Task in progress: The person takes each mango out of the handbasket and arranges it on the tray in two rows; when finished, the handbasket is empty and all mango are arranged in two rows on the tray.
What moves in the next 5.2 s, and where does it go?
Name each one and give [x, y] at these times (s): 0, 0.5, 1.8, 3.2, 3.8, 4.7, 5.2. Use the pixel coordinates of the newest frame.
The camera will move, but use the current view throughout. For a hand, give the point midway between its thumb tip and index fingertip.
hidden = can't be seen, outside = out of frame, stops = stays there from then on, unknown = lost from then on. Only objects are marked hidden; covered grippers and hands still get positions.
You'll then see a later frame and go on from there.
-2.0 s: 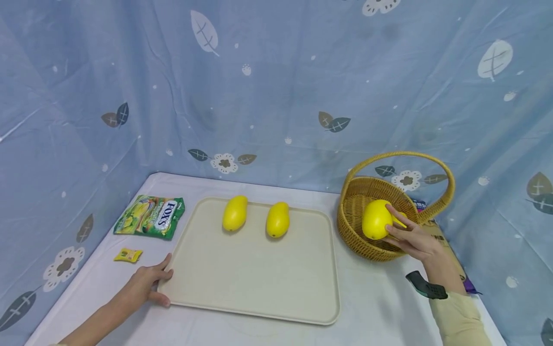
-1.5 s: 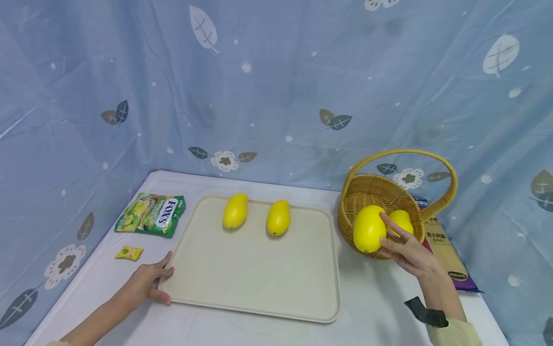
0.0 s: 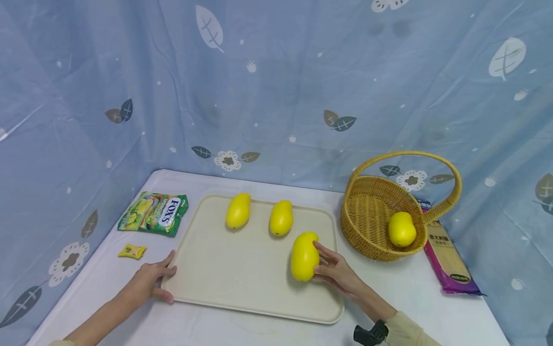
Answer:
yellow mango: [304, 257] [285, 257] [226, 256] stops
right hand: [315, 256] [295, 257] [230, 256] [230, 256] [231, 253] [305, 246] [371, 233]

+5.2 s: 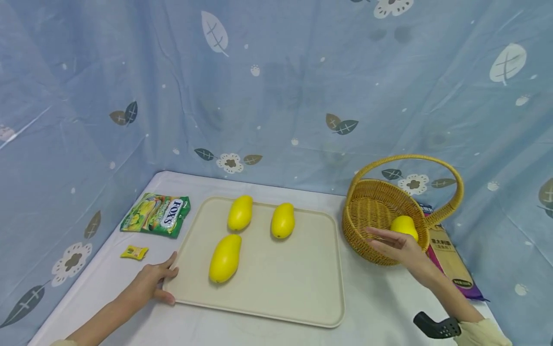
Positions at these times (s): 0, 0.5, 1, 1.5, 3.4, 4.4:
yellow mango: [404, 229] [404, 229] [394, 231] [385, 227] [375, 217] [376, 224]
right hand: [373, 236] [410, 223] [401, 223] [391, 222] [387, 220] [392, 223]

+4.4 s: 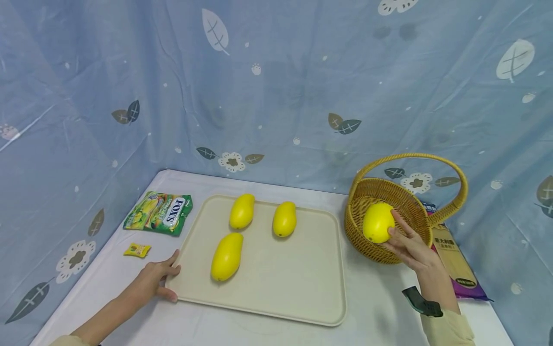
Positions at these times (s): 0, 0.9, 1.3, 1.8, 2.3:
yellow mango: [378, 222] [350, 256] [328, 265] [299, 267] [273, 268]
right hand: [395, 221] [364, 256] [338, 266] [309, 269] [278, 267]

